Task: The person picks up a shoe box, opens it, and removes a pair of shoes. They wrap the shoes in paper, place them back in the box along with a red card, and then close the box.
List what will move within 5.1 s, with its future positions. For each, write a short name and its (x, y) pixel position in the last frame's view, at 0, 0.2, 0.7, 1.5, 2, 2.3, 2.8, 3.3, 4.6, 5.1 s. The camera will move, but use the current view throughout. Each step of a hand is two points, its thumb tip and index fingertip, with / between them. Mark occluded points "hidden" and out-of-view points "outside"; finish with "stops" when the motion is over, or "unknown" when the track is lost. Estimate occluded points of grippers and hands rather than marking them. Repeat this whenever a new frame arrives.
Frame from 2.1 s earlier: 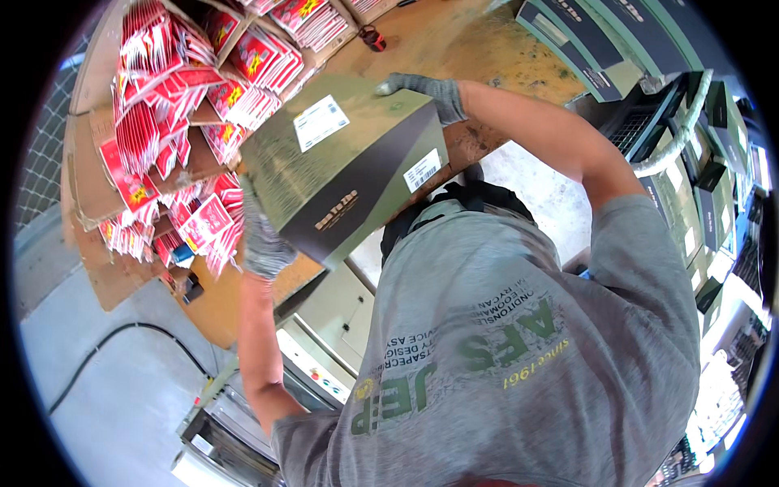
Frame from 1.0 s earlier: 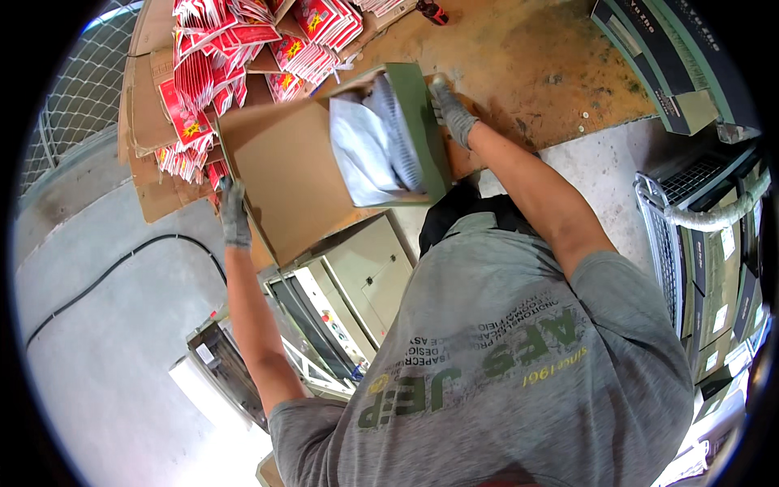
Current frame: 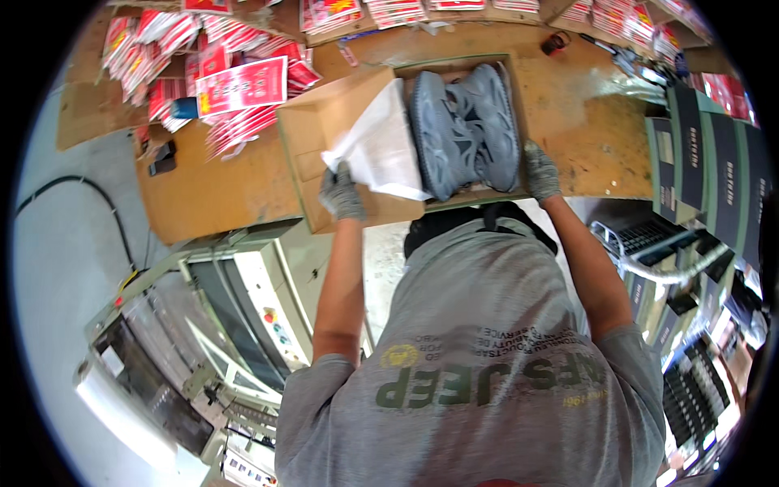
gray sneaker: (438, 134) (438, 134) (435, 136) (550, 104) (560, 122) (560, 122) (560, 122) (560, 122) (560, 122) (559, 111)
gray sneaker: (491, 125) (491, 125) (491, 125) (491, 125) (496, 123) (486, 103) (465, 131) (482, 137) (540, 103) (462, 144)
white wrapping paper: (380, 149) (363, 139) (365, 129) (373, 130) (374, 131) (380, 127) (367, 145) stops
left hand: (345, 165)/(343, 159) (341, 168)/(330, 165) (410, 165)/(388, 144) (416, 177)/(377, 142) (427, 173)/(384, 139) (444, 159)/(387, 133) (425, 132)/(415, 101) (449, 141)/(426, 107) (507, 151)/(499, 94) (440, 184)/(440, 148)
right hand: (525, 157)/(524, 141) (528, 139)/(535, 127) (456, 162)/(450, 156) (541, 134)/(539, 125) (477, 120)/(469, 111) (513, 103)/(492, 86) (518, 168)/(519, 151) (529, 156)/(516, 147) (590, 151)/(581, 129) (577, 115)/(563, 112)

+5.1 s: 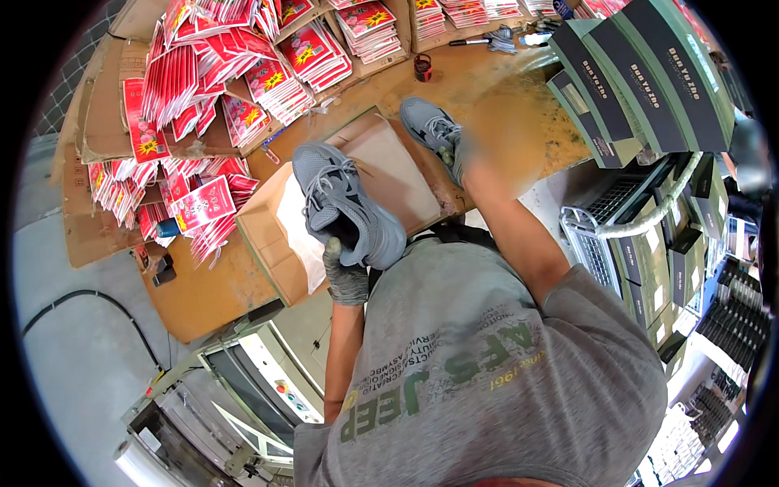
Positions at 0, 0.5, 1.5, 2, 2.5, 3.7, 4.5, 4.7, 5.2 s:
gray sneaker: (436, 134) (441, 144) (418, 163) (415, 166) (415, 165) (463, 149) (470, 152) (466, 146) (446, 144)
gray sneaker: (344, 205) (342, 216) (349, 197) (352, 191) (351, 187) (382, 196) (351, 189) (350, 202) (350, 202)
left hand: (334, 241)/(338, 213) (336, 252)/(338, 224) (363, 251)/(332, 205) (370, 248)/(326, 203) (365, 241)/(321, 194) (388, 224)/(355, 200) (382, 213)/(349, 201) (430, 197)/(400, 172) (440, 170)/(433, 141)
right hand: (458, 127)/(445, 131) (458, 146)/(457, 151) (452, 211)/(443, 157) (452, 223)/(442, 154) (461, 237)/(441, 152) (457, 183)/(471, 147) (471, 198)/(500, 163) (463, 188)/(483, 157) (450, 201)/(473, 164)

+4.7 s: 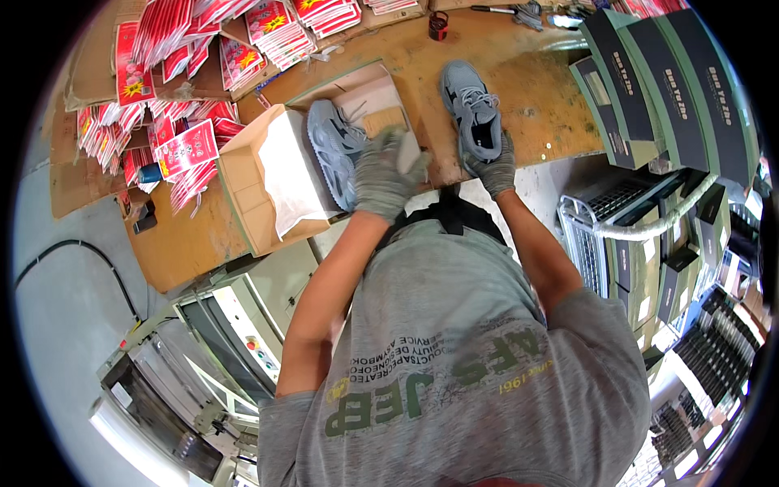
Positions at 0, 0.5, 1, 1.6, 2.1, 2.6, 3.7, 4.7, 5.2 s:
gray sneaker: (472, 112) (450, 103) (419, 93) (386, 129) (396, 141) (392, 128) (394, 110) stops
white wrapping paper: (290, 170) (290, 170) (287, 173) (329, 158) (341, 158) (336, 153) (306, 144) stops
red printed card packet: hidden hidden hidden hidden hidden hidden hidden outside (353, 136)
left hand: (424, 159)/(395, 128) (439, 131)/(436, 98) (298, 181)/(278, 192) (363, 198)/(354, 181) (383, 211)/(341, 174) (379, 204)/(337, 174) (315, 28)/(305, 11) outside (361, 222)/(356, 218)
right hand: (462, 156)/(489, 127) (446, 166)/(477, 129) (447, 159)/(461, 108) (363, 101)/(358, 86) (395, 124)/(353, 99) (392, 104)/(378, 80) (414, 145)/(428, 117) (401, 146)/(423, 118) (387, 157)/(424, 117)

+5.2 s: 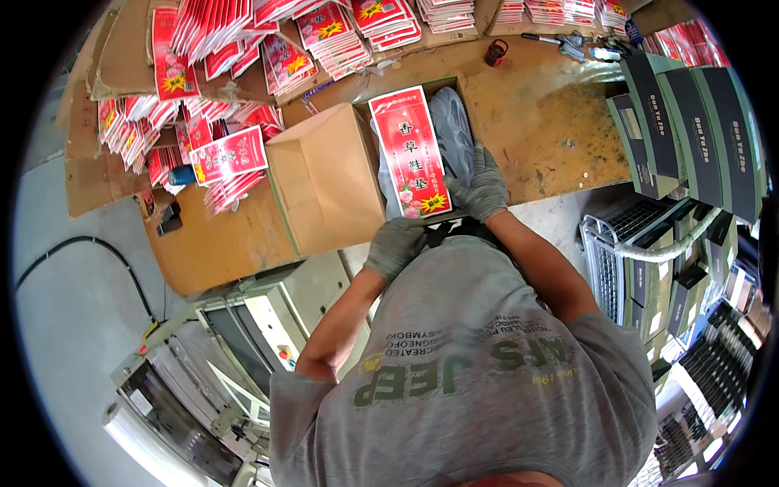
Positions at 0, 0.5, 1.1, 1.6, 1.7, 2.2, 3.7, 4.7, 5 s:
olive green shoe box: (389, 164) (382, 167) (418, 148) (421, 150) (429, 151) (433, 157) (411, 164) (416, 157) (419, 164)
red printed card packet: (229, 156) (229, 156) (229, 156) (229, 156) (229, 156) (227, 169) (239, 142) stops
red and black stamp: (495, 52) (495, 52) (495, 52) (495, 52) (495, 52) (495, 52) (503, 45) (475, 73) (442, 52)
left hand: (422, 239)/(415, 234) (383, 238)/(372, 226) (407, 209)/(396, 204) (355, 137)/(332, 130) (363, 142)/(351, 137) (260, 173)/(268, 175) (361, 168)/(357, 178) stops
right hand: (450, 179)/(486, 143) (462, 169)/(483, 142) (471, 141)/(468, 124) (489, 195)/(498, 190) (484, 211)/(487, 217) (490, 161)/(503, 151) (480, 55)/(499, 48) (479, 80)/(475, 80) (432, 69)/(439, 55)

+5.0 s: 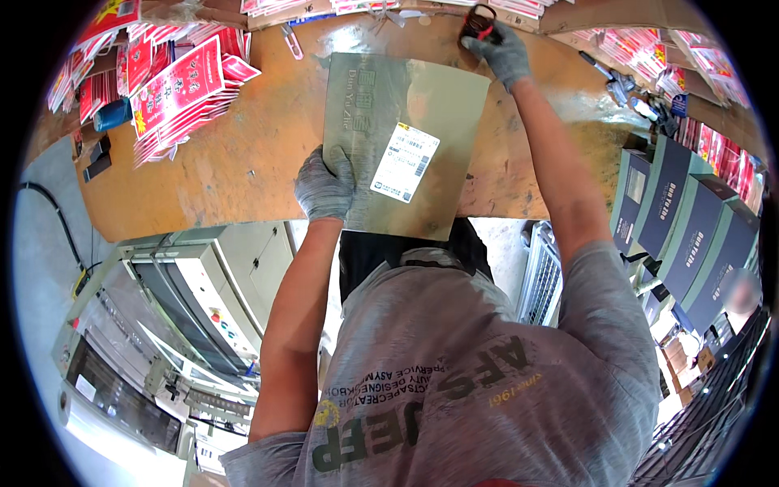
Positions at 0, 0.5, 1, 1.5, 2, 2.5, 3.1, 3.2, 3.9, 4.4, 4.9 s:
olive green shoe box: (402, 146) (404, 148) (406, 164) (390, 186) (258, 227) (239, 258) (337, 357) (334, 350) (314, 308) (281, 313) (281, 313)
red and black stamp: (478, 27) (454, 28) stops
olive green shoe box: (721, 265) (721, 265) (721, 265) (721, 265) (721, 265) (721, 265) (728, 277) (732, 260) (717, 258) (469, 149) (446, 154)
left hand: (338, 151)/(327, 156) (339, 150)/(325, 156) (338, 143)/(328, 147) (338, 149)/(339, 145) (250, 219)/(238, 200) (259, 190)/(219, 177) (308, 207)/(262, 195) (323, 201)/(279, 183) (289, 180)/(262, 164) (386, 208)/(374, 184) (362, 224)/(359, 214)
right hand: (456, 41)/(468, 26) (485, 69)/(498, 52) (453, 177)/(459, 160) (458, 173)/(465, 149) (332, 232)/(326, 201) (373, 182)/(387, 152) (708, 321)/(705, 321) (713, 301)/(710, 296) (691, 294)/(690, 267) (498, 219)/(488, 212) (511, 216)/(503, 188)

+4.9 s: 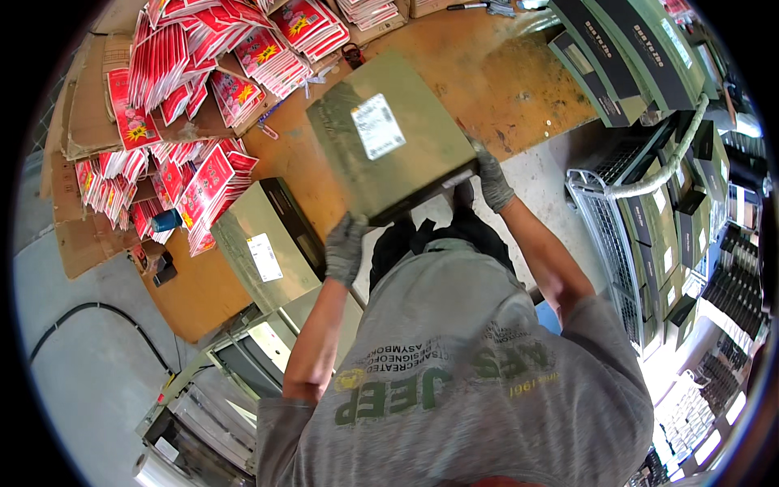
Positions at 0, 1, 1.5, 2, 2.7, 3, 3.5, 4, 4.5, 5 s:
olive green shoe box: (392, 136) (345, 130) (359, 143) (383, 166) (381, 167) (380, 163) (360, 165) (322, 198) (333, 193) (334, 197)
white wrapping paper: hidden hidden hidden hidden hidden hidden hidden (344, 175) (337, 162) (271, 219)
left hand: (360, 219)/(360, 217) (291, 163)/(277, 157) (316, 196)/(299, 186) (377, 234)/(364, 226) (380, 237)/(367, 227) (366, 252)/(336, 211) (350, 237)/(315, 186) (208, 274)/(211, 270) (361, 191)/(325, 168) (296, 250)/(269, 229)
right hand: (469, 147)/(456, 135) (426, 128)/(421, 104) (440, 152)/(431, 130) (434, 180)/(427, 152) (437, 182)/(428, 155) (445, 164)/(423, 158) (453, 97)/(408, 111) (392, 136)/(390, 130) (409, 149)/(417, 140) (397, 193)/(393, 189)

